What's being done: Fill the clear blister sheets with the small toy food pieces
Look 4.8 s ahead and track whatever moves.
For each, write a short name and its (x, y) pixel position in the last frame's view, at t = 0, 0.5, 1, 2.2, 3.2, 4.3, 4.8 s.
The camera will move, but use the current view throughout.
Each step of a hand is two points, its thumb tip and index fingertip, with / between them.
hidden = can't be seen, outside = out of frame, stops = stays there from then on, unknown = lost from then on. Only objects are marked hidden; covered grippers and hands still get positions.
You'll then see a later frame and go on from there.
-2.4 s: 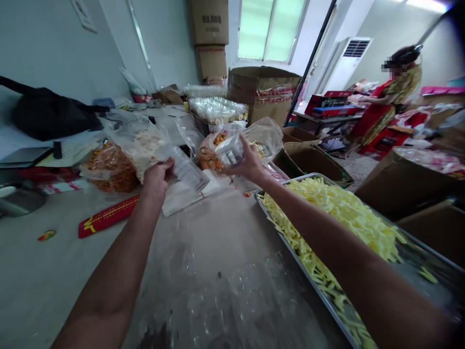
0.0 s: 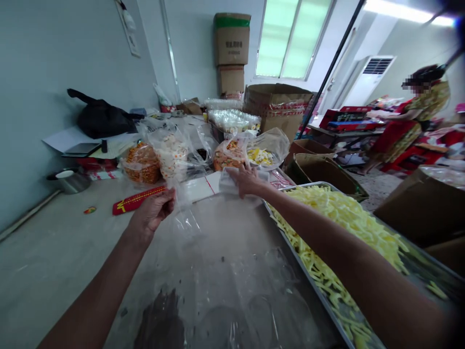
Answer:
stack of clear blister sheets: (234, 181) (235, 186) (235, 186) (235, 186) (235, 186) (247, 207) (350, 196)
single clear blister sheet: (185, 209) (213, 201) (225, 216) (228, 226) (237, 228) hidden hidden
left hand: (175, 193)/(171, 193) (209, 189)/(203, 196) unknown
right hand: (243, 196)/(230, 167) (211, 199)/(218, 174) (230, 197)/(225, 191) (240, 211)/(241, 204) (236, 206)/(239, 202) (251, 204)/(249, 190) (350, 193)/(340, 189)

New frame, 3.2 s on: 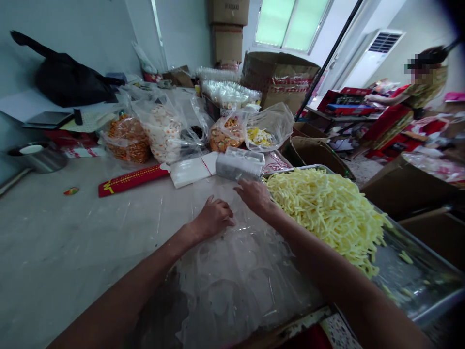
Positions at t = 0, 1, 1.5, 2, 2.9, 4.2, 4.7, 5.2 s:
stack of clear blister sheets: (238, 169) (251, 187) (359, 176) (389, 201) (278, 150) (240, 156) (251, 172) (251, 172)
single clear blister sheet: hidden hidden (256, 173) (260, 197) (257, 205) hidden hidden hidden
left hand: (234, 224)/(233, 218) (243, 175)/(232, 176) (241, 158)/(236, 163) (257, 181)/(252, 186) (255, 196)/(246, 196) (133, 234)/(124, 239) unknown
right hand: (236, 187)/(238, 183) (257, 184)/(252, 170) (360, 172)/(348, 168) (406, 203)/(373, 193) (274, 180)/(280, 143) (248, 170)/(246, 146) (310, 286)/(306, 254) (338, 294)/(341, 273)

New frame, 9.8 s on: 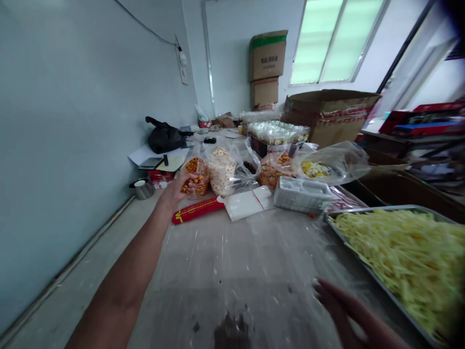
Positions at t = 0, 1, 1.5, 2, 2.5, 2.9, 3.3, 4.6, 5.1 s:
handful of orange toy food pieces: hidden (278, 287) (287, 255) (291, 255) (279, 253) (263, 250) (262, 254) (234, 264) (232, 277)
left hand: (197, 178)/(198, 176) (287, 275)/(283, 265) (298, 250)/(295, 244) (304, 248)/(298, 241) (293, 242)/(284, 237) (272, 237)/(266, 234) (268, 235)/(263, 235) (238, 253)/(244, 247) (240, 260)/(237, 265)

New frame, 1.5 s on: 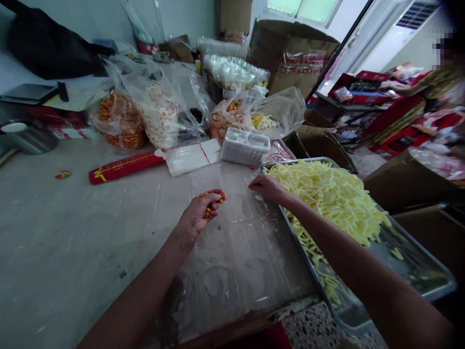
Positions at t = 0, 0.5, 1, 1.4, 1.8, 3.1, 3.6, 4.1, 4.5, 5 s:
handful of orange toy food pieces: (212, 204) (217, 202) (207, 202) (191, 202) (191, 205) (159, 218) (153, 230) (120, 231) stops
left hand: (222, 198)/(222, 193) (229, 195)/(226, 190) (220, 192)/(215, 188) (201, 189)/(197, 187) (198, 188)/(194, 188) (163, 208)/(172, 201) (162, 214)/(160, 219) (133, 211)/(131, 215) (127, 211)/(127, 209) (121, 211)/(117, 211)
right hand: (252, 188)/(248, 188) (251, 189)/(251, 186) (231, 185)/(230, 183) (227, 194)/(222, 196) (201, 194)/(203, 188) (187, 193)/(183, 193) (161, 222)/(163, 217) (161, 199)/(162, 198) (164, 198)/(164, 198) (117, 218)/(128, 208)

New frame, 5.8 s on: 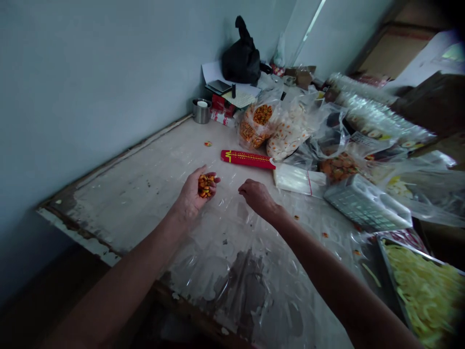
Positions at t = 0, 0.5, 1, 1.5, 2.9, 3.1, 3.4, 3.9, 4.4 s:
handful of orange toy food pieces: (206, 185) (204, 182) (202, 178) (189, 175) (158, 179) (164, 179) (168, 177) (172, 178) (132, 173)
left hand: (207, 168)/(214, 173) (199, 167)/(209, 168) (201, 168)/(204, 165) (186, 162)/(192, 160) (160, 168)/(166, 162) (165, 167)/(171, 163) (168, 165)/(176, 162) (172, 166)/(178, 164) (130, 160)/(138, 156)
right hand: (244, 191)/(239, 193) (230, 185)/(234, 185) (227, 169)/(225, 167) (220, 175)/(217, 175) (201, 163)/(197, 163) (199, 162)/(196, 164) (196, 161)/(197, 160) (183, 161)/(181, 161) (170, 152)/(169, 152)

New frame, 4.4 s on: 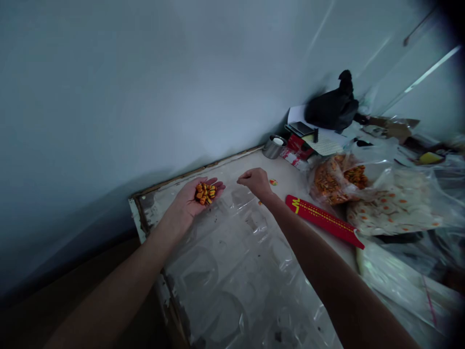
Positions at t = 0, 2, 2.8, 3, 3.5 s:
handful of orange toy food pieces: (205, 193) (178, 199) (182, 226) (143, 235) (113, 231)
left hand: (209, 182)/(215, 179) (181, 186)/(181, 179) (192, 203)/(190, 200) (149, 209)/(150, 209) (100, 212)/(111, 207)
right hand: (240, 181)/(239, 181) (227, 166)/(222, 168) (194, 201)/(192, 200) (174, 193)/(176, 188) (173, 186)/(173, 188)

